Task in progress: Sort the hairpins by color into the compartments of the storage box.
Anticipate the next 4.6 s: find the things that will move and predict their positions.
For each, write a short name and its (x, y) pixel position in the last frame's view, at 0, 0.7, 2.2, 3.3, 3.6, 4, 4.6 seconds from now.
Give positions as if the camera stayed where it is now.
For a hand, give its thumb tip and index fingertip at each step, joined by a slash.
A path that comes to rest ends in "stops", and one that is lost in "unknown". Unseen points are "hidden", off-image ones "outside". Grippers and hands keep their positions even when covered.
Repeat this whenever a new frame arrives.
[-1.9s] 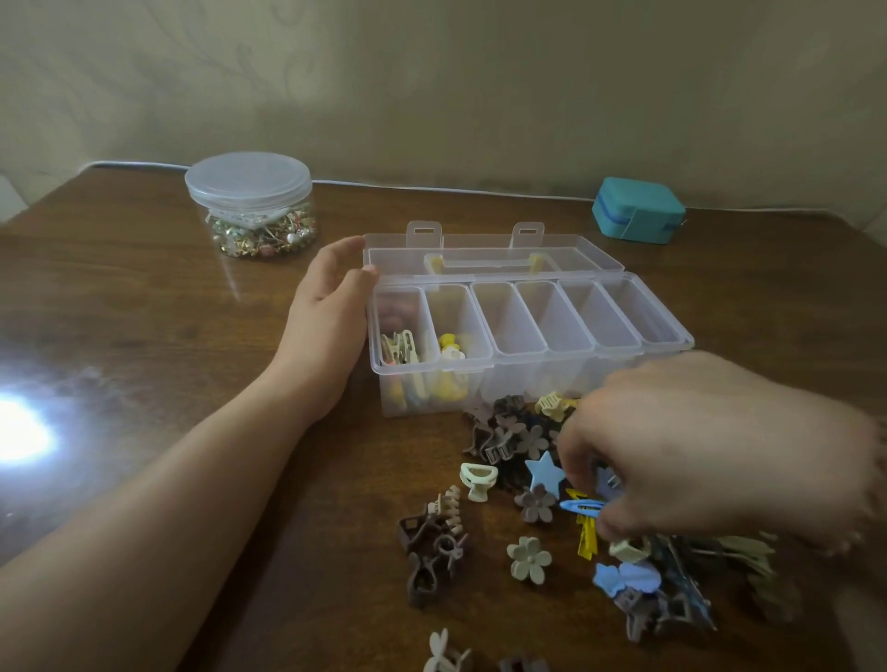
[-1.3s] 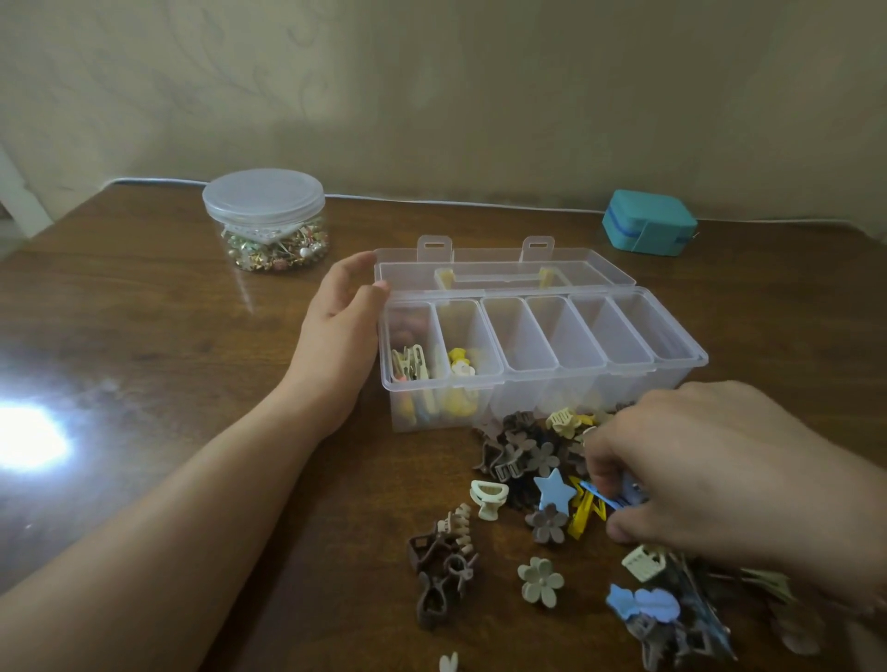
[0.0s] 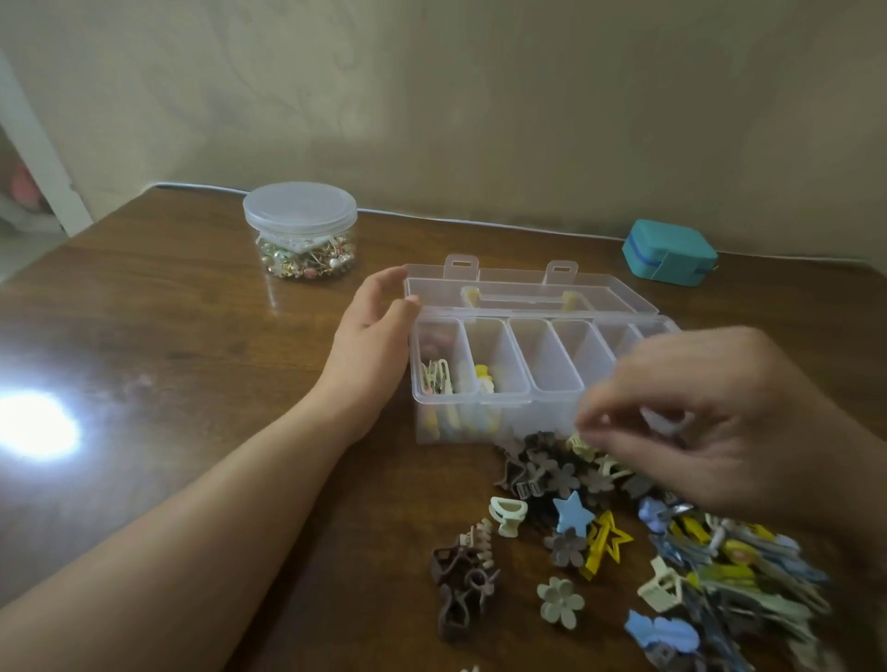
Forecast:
yellow star hair clip: (603, 540) (618, 443) (485, 376) stops
small periwinkle hair clip: (654, 514) (654, 514) (654, 514) (654, 514) (659, 511) (654, 497) (536, 376)
right hand: (576, 437)/(567, 441) (618, 473)/(620, 469) (636, 542)/(629, 510) (637, 519)/(614, 483) (620, 510)/(584, 479) (631, 494)/(628, 479) (626, 462)/(613, 452)

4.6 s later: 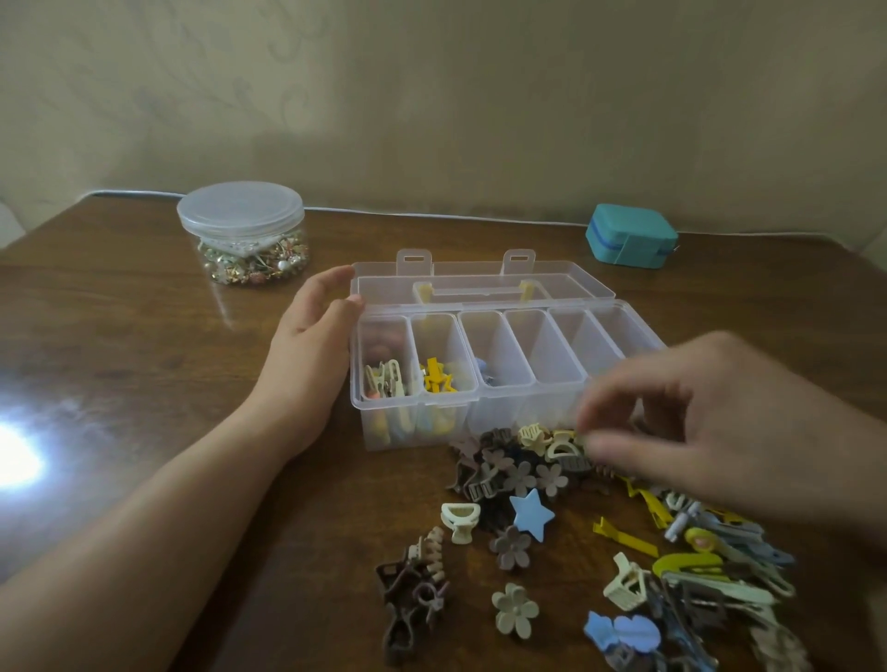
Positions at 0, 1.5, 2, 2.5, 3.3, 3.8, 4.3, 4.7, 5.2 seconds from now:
pale blue star-row hair clip: (676, 623) (676, 623) (672, 615) (536, 318) (445, 373) stops
blue star and heart hair clip: (622, 632) (622, 632) (622, 632) (622, 632) (622, 632) (612, 635) (573, 631) (541, 377) (485, 371)

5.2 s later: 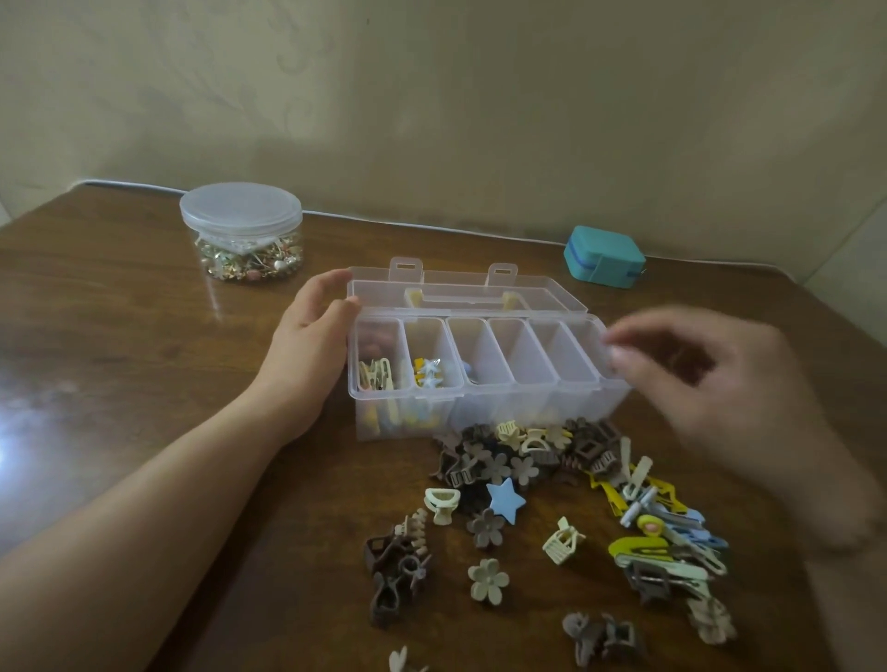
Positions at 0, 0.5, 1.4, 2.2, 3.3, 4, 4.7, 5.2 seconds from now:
pale blue decorated hair clip: (675, 515) (664, 510) (473, 367) stops
blue snap clip: (704, 538) (704, 538) (704, 538) (699, 507) (483, 365) (483, 365) (472, 343) hidden
yellow star hair clip: (664, 495) (664, 495) (664, 495) (664, 495) (692, 483) hidden hidden hidden
right hand: (605, 360)/(591, 348) (682, 536)/(662, 524) (641, 399)/(625, 377) (716, 528)/(692, 482) (684, 495)/(664, 483) (484, 336)/(470, 333) (467, 338)/(452, 332) (635, 446)/(622, 441)

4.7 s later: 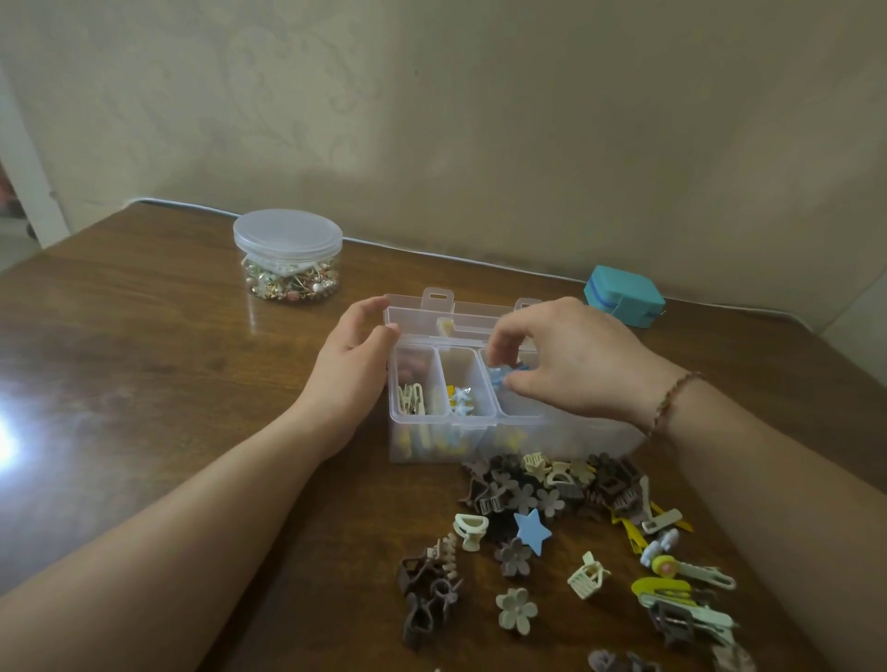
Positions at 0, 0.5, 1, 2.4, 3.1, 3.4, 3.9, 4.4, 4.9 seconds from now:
cream slotted hair clip: (663, 521) (663, 521) (663, 521) (663, 521) (646, 544) (659, 480) (463, 381) stops
slim yellow hair clip: (675, 518) (675, 518) (675, 518) (675, 518) (675, 518) (675, 518) (675, 518) (675, 518) (669, 492)
left hand: (388, 326)/(391, 295) (387, 325)/(393, 297) (386, 325)/(394, 296) (386, 327)/(395, 299) (387, 329)/(392, 300) (387, 330)/(391, 298) (387, 330)/(393, 302) (408, 327)/(409, 292) (401, 328)/(400, 295)
right hand: (500, 370)/(488, 364) (661, 486)/(649, 480) (668, 515)/(653, 503) (529, 342)/(539, 363) (638, 556)/(635, 547) (653, 456)/(644, 454) (572, 310)/(573, 317) (642, 523)/(632, 501) (644, 477)/(653, 465)

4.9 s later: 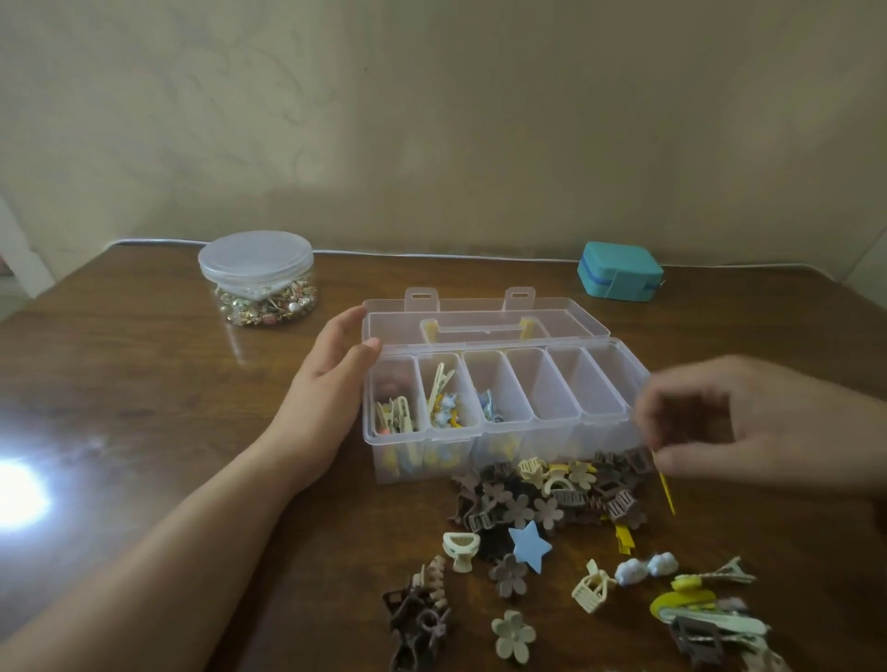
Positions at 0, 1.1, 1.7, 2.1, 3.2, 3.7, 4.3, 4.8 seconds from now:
slim yellow hair clip: (665, 489) (417, 427) (417, 427) (417, 427) hidden hidden hidden hidden
yellow star hair clip: (624, 538) (628, 548) (618, 516) (518, 424) (413, 409) stops
yellow decorated hair clip: hidden hidden hidden hidden (569, 504) (569, 504) (587, 501) (503, 407)
right hand: (640, 472)/(646, 459) (620, 544)/(596, 531) (617, 538)/(600, 514) (492, 398)/(495, 381) (551, 514)/(525, 468) (564, 533)/(519, 482) (590, 501)/(568, 487) (528, 360)/(510, 329)

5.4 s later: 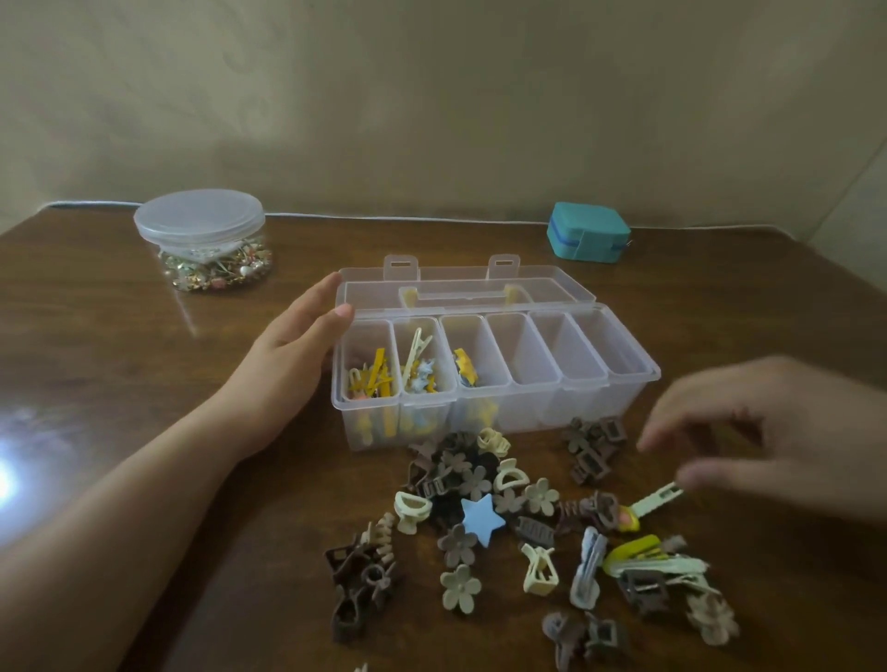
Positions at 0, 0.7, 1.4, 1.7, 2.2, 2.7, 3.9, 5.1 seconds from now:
cream hair clip with yellow flower: (650, 504) (483, 320) (477, 370) (477, 370) (477, 370) (477, 370) (477, 370) hidden
yellow snap clip: (632, 550) (632, 550) (632, 550) (621, 551) (536, 399) (461, 364) (461, 364) hidden
pale blue cloud hair clip: (588, 568) (588, 568) (588, 568) (588, 568) (588, 568) (588, 568) (588, 568) (354, 327)
right hand: (677, 498)/(616, 454) (485, 350)/(501, 346) (628, 546)/(597, 518) (633, 529)/(602, 497) (558, 416)/(560, 394) (582, 420)/(564, 402) (432, 323)/(453, 332) (357, 322)/(376, 327)

